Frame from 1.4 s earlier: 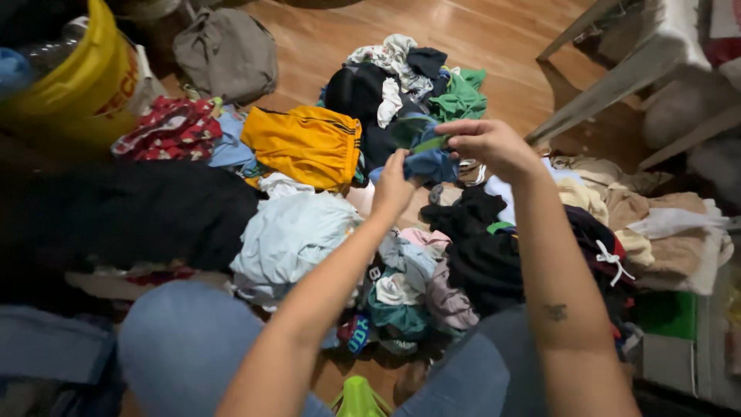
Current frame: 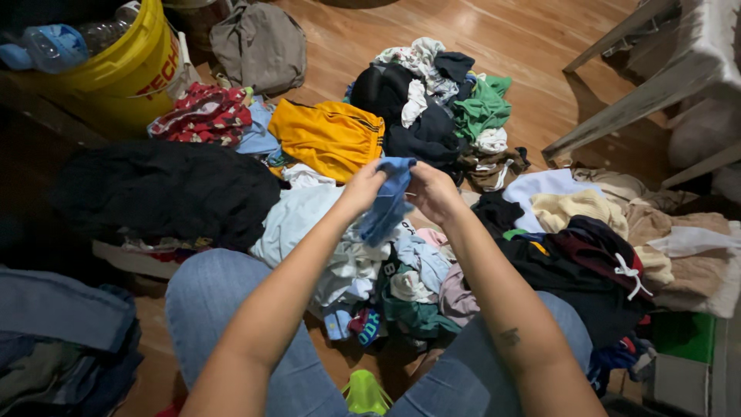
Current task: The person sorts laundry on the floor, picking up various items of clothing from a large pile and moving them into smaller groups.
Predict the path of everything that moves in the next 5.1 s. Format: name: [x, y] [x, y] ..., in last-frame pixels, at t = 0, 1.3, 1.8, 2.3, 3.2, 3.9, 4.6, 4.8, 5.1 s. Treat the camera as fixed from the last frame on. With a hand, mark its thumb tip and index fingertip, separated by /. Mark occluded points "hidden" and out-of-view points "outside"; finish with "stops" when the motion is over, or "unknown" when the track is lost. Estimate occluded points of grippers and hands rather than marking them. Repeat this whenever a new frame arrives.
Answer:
blue shirt with green trim: [389, 197] [382, 170] [196, 90] [213, 99] stops
dark navy shirt with sun print: [408, 119] [408, 119] [408, 119] [408, 119] [419, 175] [437, 191] [436, 196] [475, 135] [547, 135]
left hand: [391, 169]/[397, 169] [339, 140]/[348, 155] [171, 96]/[145, 83] [322, 162]/[325, 158] [405, 162]/[409, 169] [453, 128]/[458, 117] [436, 135]/[429, 117] [456, 57]/[450, 46] [528, 48]/[569, 55]
right hand: [413, 168]/[403, 170] [414, 143]/[402, 145] [377, 103]/[369, 102] [422, 179]/[429, 146] [430, 233]/[418, 208] [478, 179]/[491, 152] [422, 179]/[470, 139] [424, 185]/[510, 145] [558, 158]/[568, 142]

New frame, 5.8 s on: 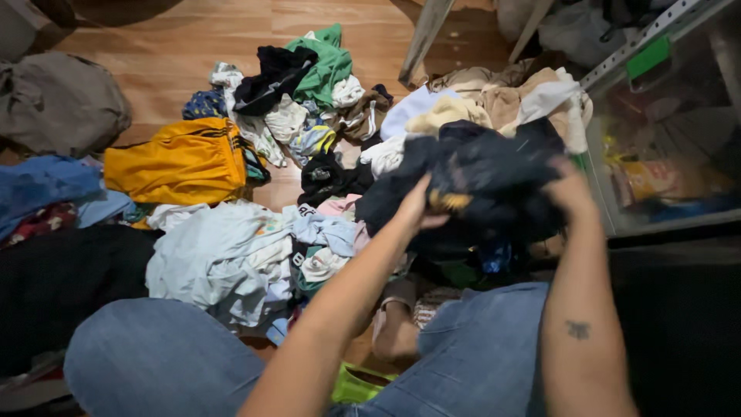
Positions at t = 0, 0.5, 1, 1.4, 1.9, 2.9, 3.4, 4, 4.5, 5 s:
dark navy shirt with sun print: [480, 191] [460, 178] [453, 165] stops
blue patterned top with yellow trim: [313, 139] [313, 139] [313, 139] [309, 122] [220, 105] [234, 189] [227, 176] [210, 171] [231, 155] [210, 164]
left hand: [431, 173]/[444, 185] [380, 180]/[379, 200] [311, 195]/[314, 202] [289, 190]/[292, 194] [248, 148]/[227, 127] [228, 159]/[229, 160] [194, 151]/[196, 153] [157, 144]/[149, 146] [197, 159]/[190, 152] [229, 158]/[242, 149]
right hand: [543, 186]/[550, 159] [480, 144]/[488, 125] [343, 161]/[344, 147] [332, 146]/[332, 133] [267, 57]/[265, 63] [242, 138]/[240, 144] [253, 146]/[251, 151] [244, 134]/[243, 139] [253, 85]/[245, 95] [174, 99]/[152, 119]

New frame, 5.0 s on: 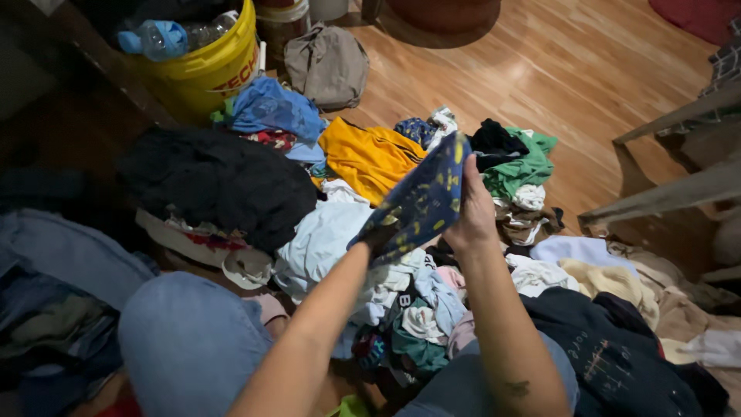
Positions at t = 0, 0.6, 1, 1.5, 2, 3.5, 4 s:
blue patterned top with yellow trim: [423, 203] [311, 105] [280, 110] stops
white printed baby garment with green trim: [441, 125] [441, 125] [441, 125] [451, 134] [462, 149] [341, 216] [341, 202]
left hand: [419, 198]/[430, 198] [238, 68]/[248, 67] [323, 151]/[324, 148] [381, 212]/[386, 184] [401, 206]/[391, 176] [351, 235]/[347, 216] [353, 244]/[345, 224]
right hand: [463, 160]/[435, 160] [424, 118]/[423, 103] [449, 211]/[447, 205] [426, 217]/[434, 204] [455, 195]/[456, 194] [387, 255]/[380, 249] [435, 234]/[439, 228]

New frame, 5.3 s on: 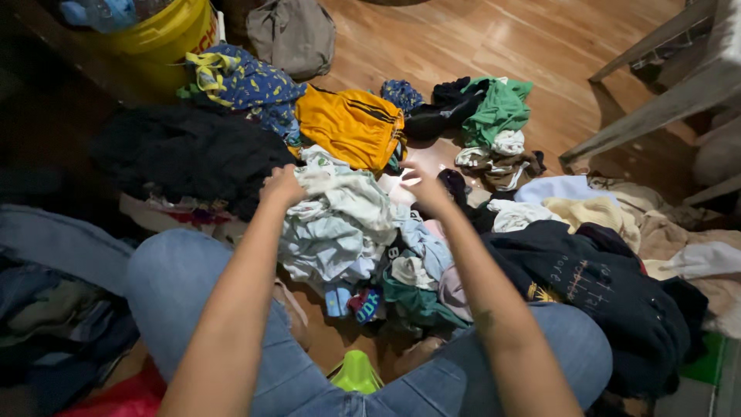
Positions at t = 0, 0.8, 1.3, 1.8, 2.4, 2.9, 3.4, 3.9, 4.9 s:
small stained off-white garment: [342, 203] [307, 215] stops
black shorts with grey waistband: [443, 110] [443, 110] [448, 122] [458, 110] [439, 139] [391, 175] [404, 163] [392, 172] [435, 188]
left hand: [313, 191]/[303, 167] [373, 179]/[370, 164] [381, 197]/[370, 156] [382, 195]/[370, 155] [420, 154]/[422, 139] [359, 137]/[371, 155] [357, 128]/[343, 125] [378, 152]/[394, 157] [403, 182]/[410, 183]
right hand: [400, 189]/[403, 170] [431, 184]/[434, 172] [439, 191]/[444, 167] [471, 164]/[477, 148] [459, 142]/[472, 123] [416, 188]/[427, 160] [467, 151]/[467, 135] [420, 179]/[425, 153] [478, 158]/[453, 155]

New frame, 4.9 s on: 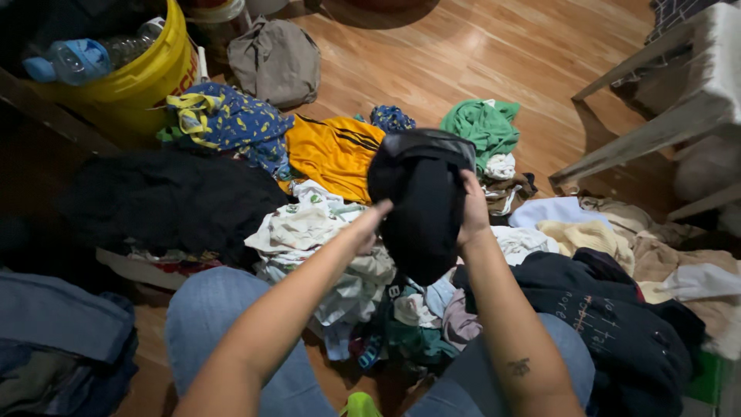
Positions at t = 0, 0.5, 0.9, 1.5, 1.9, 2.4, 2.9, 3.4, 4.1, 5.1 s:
black shorts with grey waistband: [423, 203] [378, 205] [385, 199] [321, 241] [197, 209] [173, 204] stops
left hand: [391, 199]/[398, 199] [347, 156]/[391, 163] [371, 210]/[387, 221] [261, 268]/[246, 260] [95, 208]/[60, 192] [287, 202]/[277, 189] [353, 275]/[344, 247] [401, 229]/[395, 220] [394, 234]/[390, 230] [372, 193]/[350, 173]
right hand: [462, 174]/[438, 172] [400, 214]/[385, 226] [426, 174]/[410, 169] [356, 220]/[358, 219] [265, 166]/[259, 153] [405, 213]/[406, 207] [432, 264]/[437, 236] [468, 215]/[484, 203] [460, 214]/[463, 205] [420, 138]/[412, 133]

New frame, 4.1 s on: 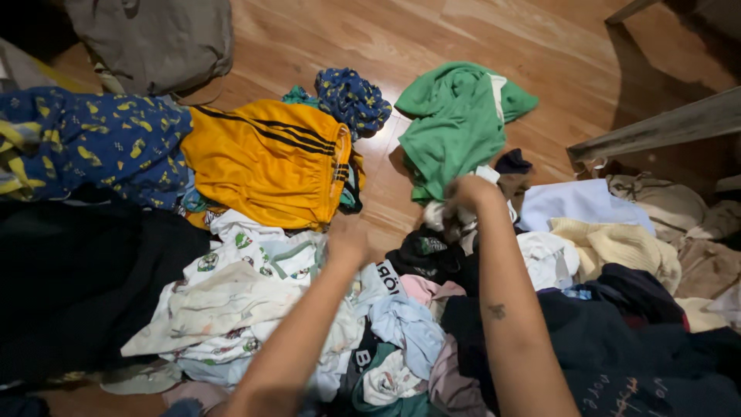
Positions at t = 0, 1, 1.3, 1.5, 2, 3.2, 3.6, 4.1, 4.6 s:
small blue patterned shorts: [352, 101] [327, 124] [305, 128] [183, 127] [78, 141] stops
small white garment: [487, 175] [487, 175] [487, 175] [487, 175] [489, 191] [282, 355] [270, 377] [335, 282] [315, 306]
left hand: [365, 238]/[361, 230] [322, 205]/[288, 175] [270, 123]/[256, 101] [103, 96]/[101, 93] [177, 156]/[124, 127] [267, 243]/[300, 237] [265, 329]/[297, 283] [220, 260]/[240, 252] [259, 266]/[272, 251]
right hand: [449, 201]/[452, 186] [374, 135]/[362, 126] [338, 148]/[323, 111] [369, 136]/[359, 111] [450, 183]/[463, 172] [319, 340]/[319, 277] [311, 329]/[304, 302] [474, 238]/[460, 229] [408, 255]/[390, 243]

